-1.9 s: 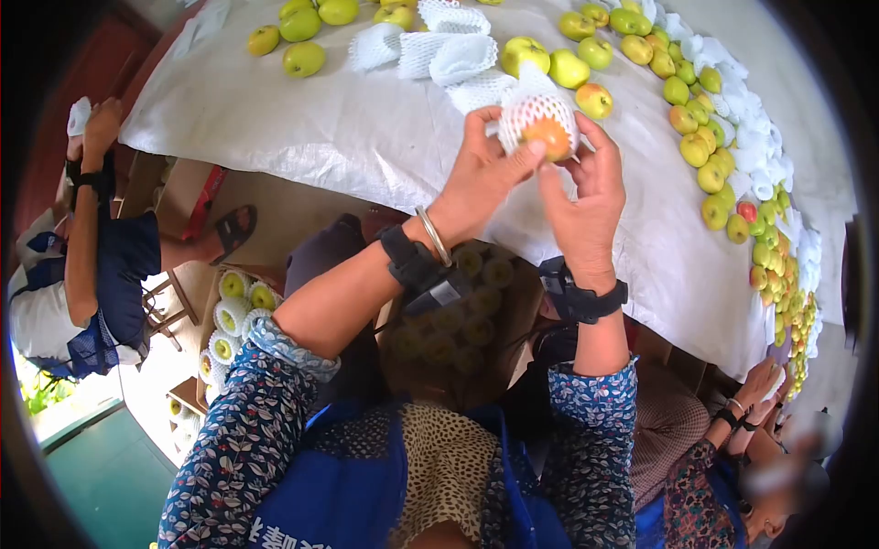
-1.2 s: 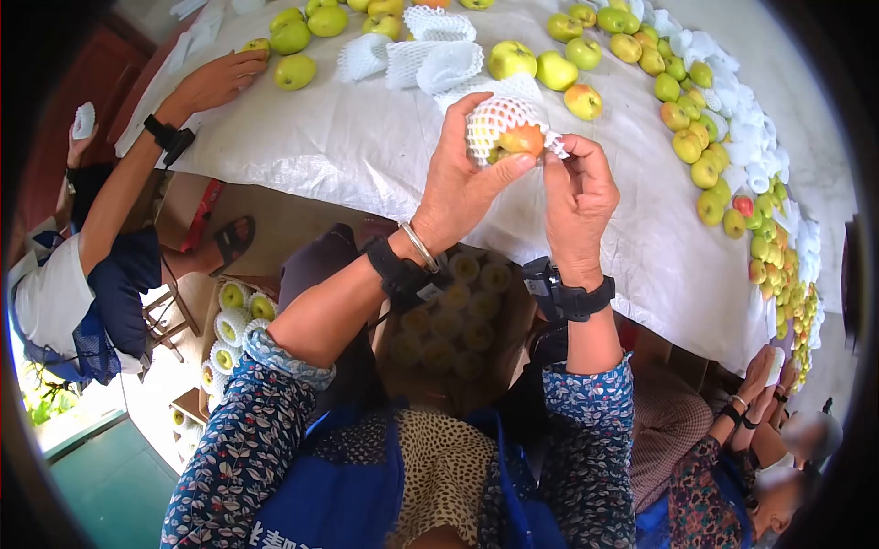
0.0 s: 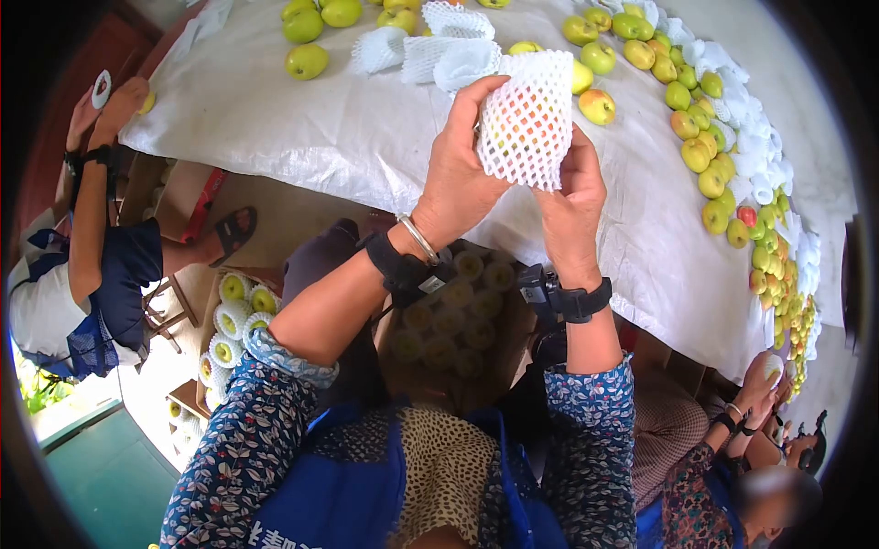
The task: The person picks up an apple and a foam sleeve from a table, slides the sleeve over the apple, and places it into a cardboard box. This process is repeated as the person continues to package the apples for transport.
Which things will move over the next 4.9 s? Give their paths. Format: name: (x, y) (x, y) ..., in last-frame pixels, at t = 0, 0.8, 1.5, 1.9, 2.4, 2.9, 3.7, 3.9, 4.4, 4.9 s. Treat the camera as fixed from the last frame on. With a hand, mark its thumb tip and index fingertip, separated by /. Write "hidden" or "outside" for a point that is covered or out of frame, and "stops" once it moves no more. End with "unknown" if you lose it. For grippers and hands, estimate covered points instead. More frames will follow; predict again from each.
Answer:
large yellow-green apple with red blush: (522, 133) (555, 138) (539, 137) (533, 139) (511, 144) (492, 144) (496, 142) (499, 146) (520, 166) (520, 148)
white foam net sleeve: (527, 121) (556, 130) (545, 134) (546, 149) (525, 157) (508, 157) (504, 151) (512, 156) (529, 180) (534, 163)
left hand: (543, 164)/(510, 81) (510, 130)/(508, 108) (537, 166)/(532, 158) (489, 109)/(478, 83) (474, 106)/(516, 107) (464, 103)/(486, 92) (462, 108)/(509, 104) (468, 112)/(513, 109) (497, 117)/(527, 132) (489, 115)/(528, 108)
right hand: (520, 165)/(558, 117) (531, 151)/(587, 117) (539, 152)/(563, 122) (538, 156)/(536, 123) (523, 161)/(521, 135) (512, 171)/(522, 139) (635, 154)/(600, 135) (596, 172)/(582, 163) (507, 192)/(531, 154) (509, 174)/(522, 144)

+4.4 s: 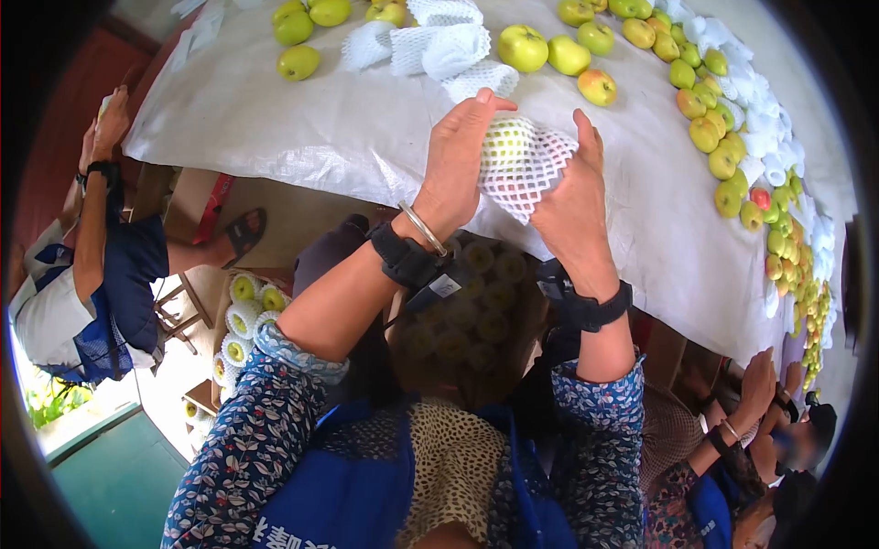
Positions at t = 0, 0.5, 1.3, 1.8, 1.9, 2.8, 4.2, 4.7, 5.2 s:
large yellow-green apple with red blush: (512, 151) (509, 131) (501, 153) (505, 150) (515, 157) (522, 162) (485, 137) (475, 120) (491, 113)
white foam net sleeve: (523, 165) (525, 146) (513, 157) (515, 155) (530, 165) (519, 147) (471, 149) (476, 133) (487, 121)
left hand: (484, 101)/(517, 114) (473, 100)/(515, 89) (499, 127)/(508, 120) (485, 98)/(528, 110) (496, 106)/(535, 120) (518, 136)/(527, 145) (458, 108)/(492, 109) (418, 81)/(482, 77) (437, 82)/(478, 73)
right hand: (501, 179)/(525, 138) (500, 160)/(512, 128) (556, 140)/(560, 120) (565, 165)/(561, 157) (546, 175)/(559, 147) (510, 169)/(536, 135) (505, 177)/(517, 161) (533, 159)/(566, 121) (509, 161)/(518, 134)

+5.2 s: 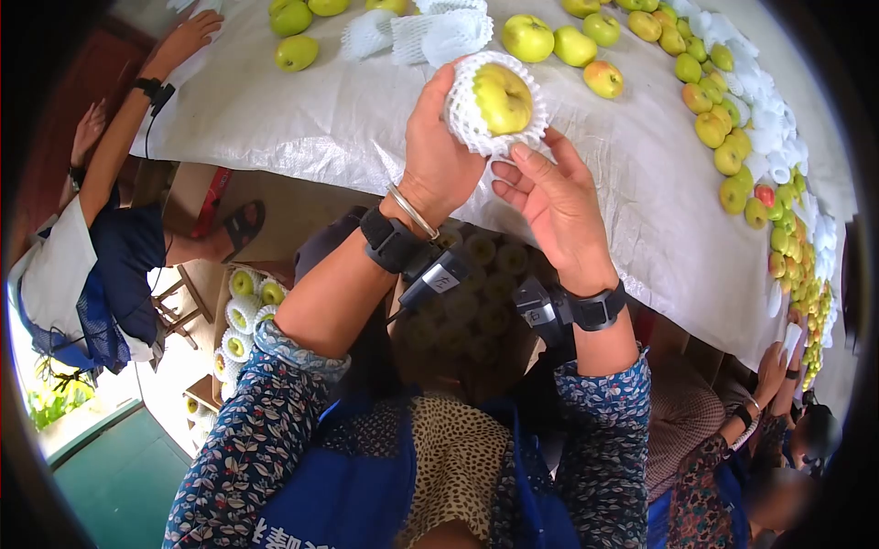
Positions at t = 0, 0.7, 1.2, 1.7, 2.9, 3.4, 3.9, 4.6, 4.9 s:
large yellow-green apple with red blush: (500, 102) (494, 110) (496, 116) (527, 139) hidden hidden hidden (489, 183) (500, 209)
white foam net sleeve: (496, 110) (498, 121) (496, 124) (523, 145) hidden hidden hidden (483, 192) (494, 216)
left hand: (444, 69)/(486, 61) (443, 86)/(496, 76) (445, 85)/(505, 74) (488, 93)/(533, 99) unknown
right hand: (519, 150)/(526, 123) (528, 162)/(545, 128) (515, 171)/(604, 101) (476, 175)/(558, 107) unknown

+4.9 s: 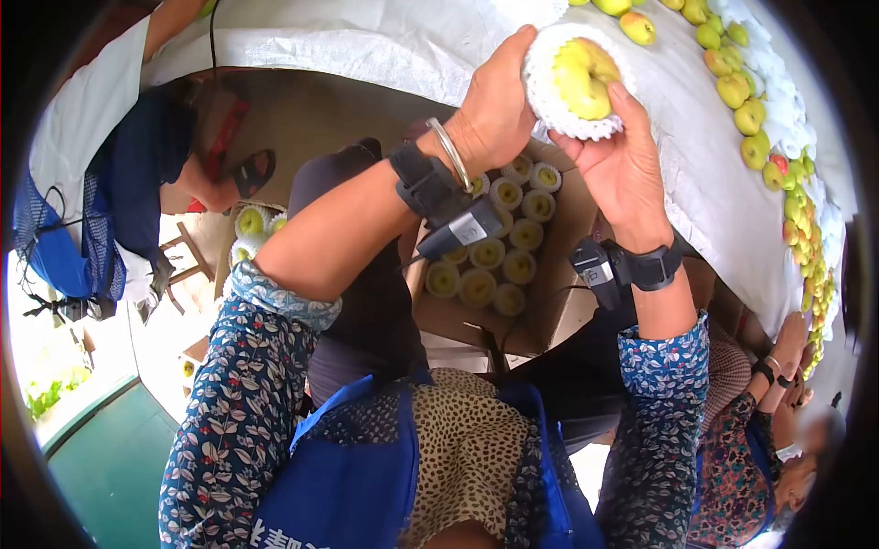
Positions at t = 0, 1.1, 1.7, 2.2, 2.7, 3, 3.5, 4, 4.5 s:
left hand: (533, 35)/(561, 37) (432, 1)/(454, 2) outside unknown
right hand: (619, 86)/(578, 70) (487, 165)/(498, 152) (499, 153)/(495, 158) (486, 206)/(467, 224) (543, 321)/(497, 307) (561, 320)/(511, 312) (553, 260)/(512, 267) (525, 205)/(485, 212) (545, 17)/outside

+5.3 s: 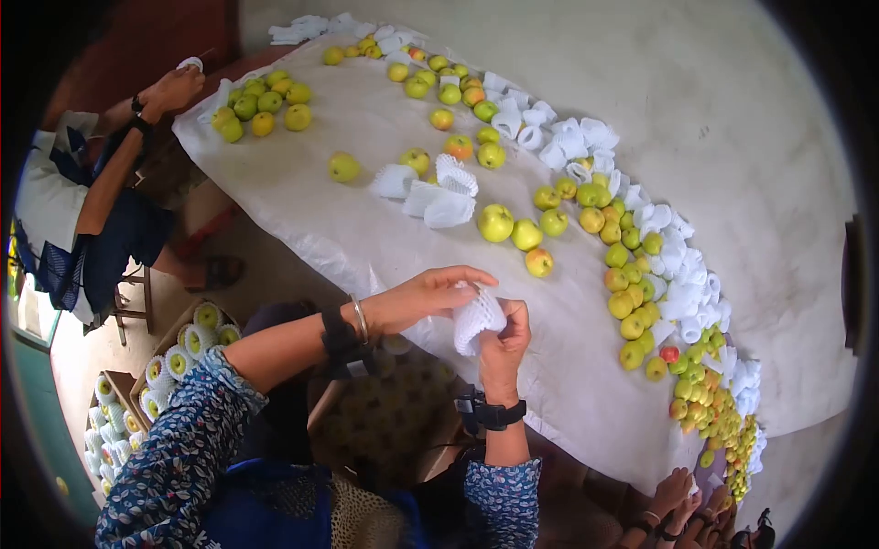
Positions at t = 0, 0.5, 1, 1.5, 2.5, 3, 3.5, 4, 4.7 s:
white foam net sleeve: (478, 320) (471, 306) (462, 295) (445, 252) (482, 288) (473, 290) (449, 283) (461, 289) (459, 271)
left hand: (474, 290)/(493, 282) (471, 283)/(475, 286) (455, 264)/(450, 269) (444, 249)/(423, 241) (472, 289)/(459, 278) (456, 274)/(458, 269) (437, 220)/(429, 245) (449, 239)/(432, 258) (450, 290)/(455, 241)
right hand: (478, 323)/(495, 315) (471, 309)/(471, 286) (480, 292)/(487, 283) (457, 290)/(479, 274) (489, 276)/(505, 260) (500, 272)/(505, 288) (471, 279)/(478, 296) (507, 280)/(509, 301) (516, 275)/(521, 275)

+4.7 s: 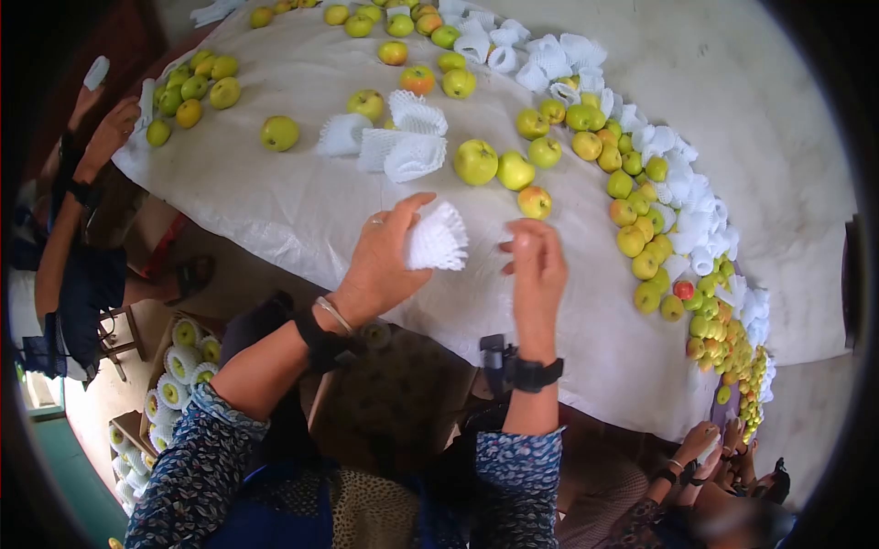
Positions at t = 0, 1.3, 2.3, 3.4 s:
white foam net sleeve: (435, 237) (460, 272) (475, 257) (380, 179)
small yellow apple with red blush: (534, 202) (504, 275) (510, 259) (483, 119)
left hand: (428, 263)/(424, 200) (455, 283)/(462, 242) (441, 270)/(448, 220) (389, 230)/(387, 211)
right hand: (511, 235)/(518, 232) (539, 279)/(501, 252) (538, 262)/(511, 236) (486, 112)/(480, 114)

